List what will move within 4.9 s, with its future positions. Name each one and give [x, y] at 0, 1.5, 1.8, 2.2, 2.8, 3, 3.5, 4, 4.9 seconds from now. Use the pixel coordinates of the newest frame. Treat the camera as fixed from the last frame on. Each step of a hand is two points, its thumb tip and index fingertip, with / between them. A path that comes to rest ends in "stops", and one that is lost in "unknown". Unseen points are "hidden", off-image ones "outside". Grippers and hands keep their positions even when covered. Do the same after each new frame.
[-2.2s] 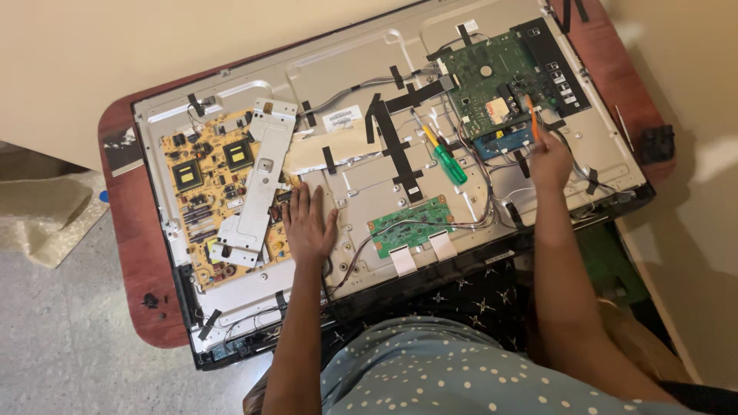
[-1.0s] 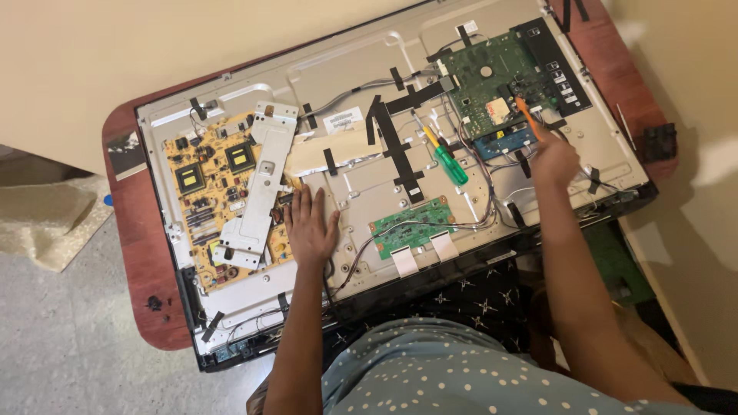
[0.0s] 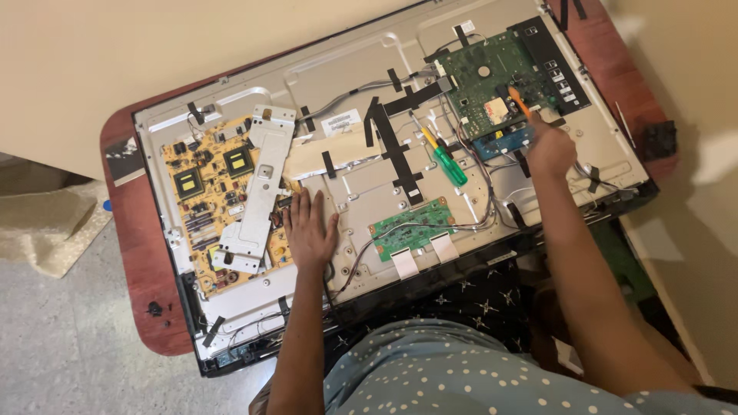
orange toothbrush: [526, 111] [529, 128] [523, 113] [527, 116] [514, 115] [513, 123] [504, 125] [508, 137] [522, 136]
right hand: [539, 136]/[532, 119] [539, 147]/[537, 131] [531, 134]/[528, 118] [533, 136]/[531, 120] [524, 134]/[522, 117] [521, 136]/[517, 122] [513, 147]/[509, 132] [521, 158]/[515, 142] [536, 155]/[532, 138]

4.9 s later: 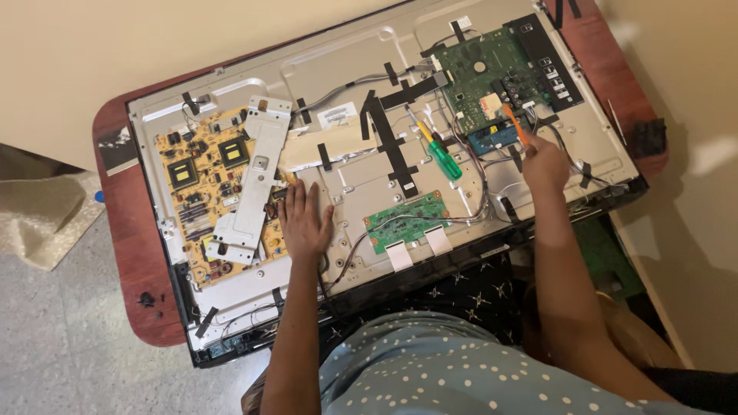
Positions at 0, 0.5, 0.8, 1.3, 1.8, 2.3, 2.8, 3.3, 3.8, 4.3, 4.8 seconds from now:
orange toothbrush: [519, 130] [519, 129] [557, 127] [546, 106] [530, 102] [541, 99] [545, 107] [540, 103] [546, 105] [550, 113] [553, 104]
right hand: [533, 149]/[529, 132] [528, 152]/[526, 137] [558, 149]/[558, 133] [555, 125]/[554, 110] [538, 120]/[538, 106] [549, 115]/[549, 99] [553, 121]/[552, 107] [557, 120]/[555, 107] [554, 125]/[551, 110] [559, 132]/[556, 115] [557, 121]/[558, 106]

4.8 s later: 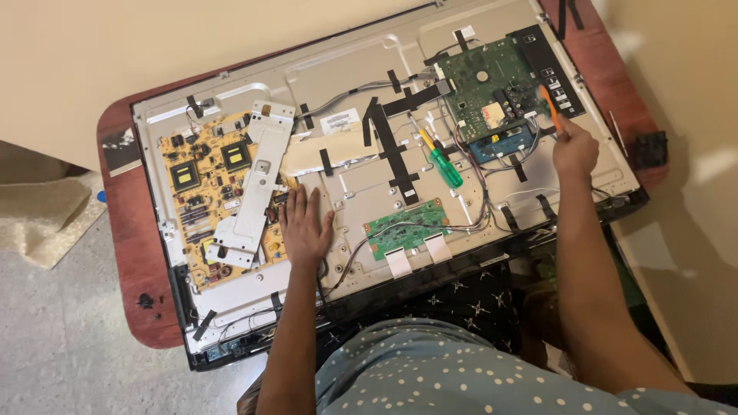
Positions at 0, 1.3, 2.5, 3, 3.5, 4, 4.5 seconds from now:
orange toothbrush: [553, 113] [530, 110] [548, 113] [553, 126] [528, 78] [543, 80] [535, 69]
right hand: [558, 130]/[558, 115] [541, 124]/[539, 111] [555, 139]/[555, 115] [557, 151]/[558, 130] [536, 100]/[533, 78] [550, 100]/[548, 80] [541, 86]/[539, 69]

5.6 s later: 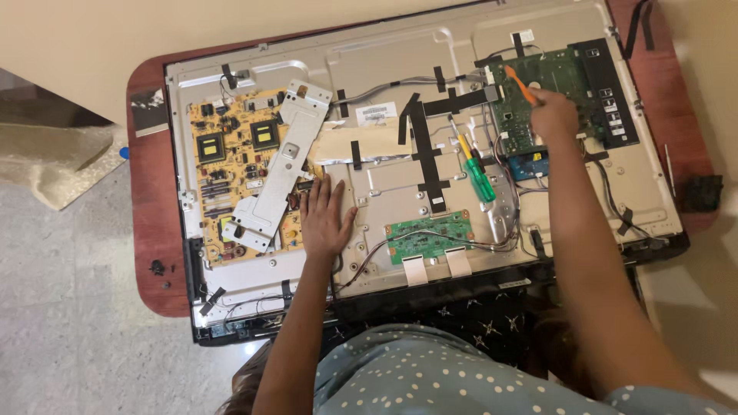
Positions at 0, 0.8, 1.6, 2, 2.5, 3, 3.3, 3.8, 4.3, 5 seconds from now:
orange toothbrush: [525, 90] [545, 86] [525, 87] [507, 96] [497, 96] [508, 115] [515, 124] [513, 119] [512, 105] [528, 118]
right hand: [540, 106]/[535, 89] [546, 111]/[543, 90] [532, 102]/[527, 87] [522, 112]/[514, 95] [508, 109]/[502, 94] [519, 130]/[513, 115] [524, 140]/[520, 124] [525, 137]/[519, 120] [523, 126]/[518, 104] [525, 133]/[526, 130]

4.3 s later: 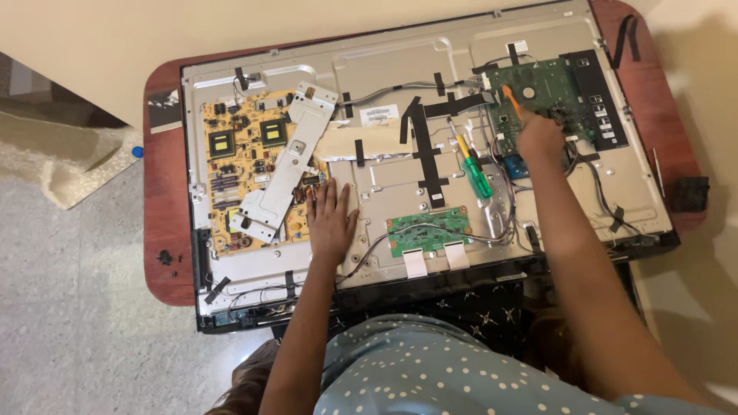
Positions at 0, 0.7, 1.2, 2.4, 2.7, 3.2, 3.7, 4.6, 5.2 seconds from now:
orange toothbrush: [518, 110] [534, 122] [521, 131] [523, 157] [511, 136] [526, 170] [541, 163] [521, 170] [554, 185]
right hand: [529, 130]/[524, 108] [530, 137]/[531, 134] [535, 153]/[529, 133] [528, 178]/[527, 162] [519, 155]/[516, 138] [533, 189]/[533, 173] [546, 180]/[544, 165] [525, 187]/[526, 170] [561, 208]/[563, 191]

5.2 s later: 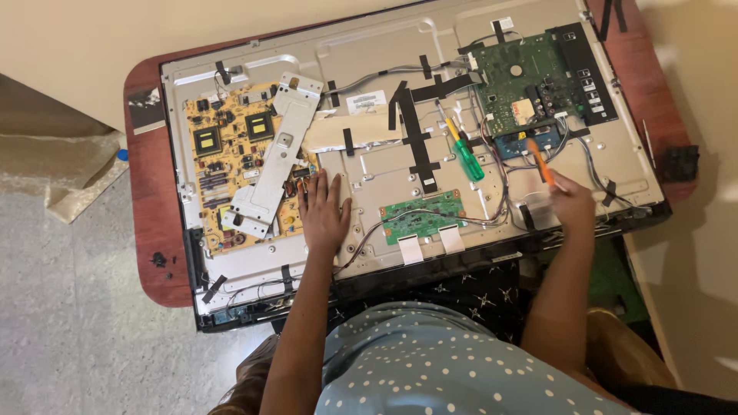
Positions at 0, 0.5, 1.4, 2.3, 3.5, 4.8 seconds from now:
orange toothbrush: [542, 165] [536, 169] [533, 169] [532, 184] [496, 162] [496, 159]
right hand: [550, 188]/[551, 171] [553, 193]/[551, 173] [544, 193]/[541, 174] [552, 205]/[541, 188] [505, 179]/[504, 162] [510, 175]/[508, 160]

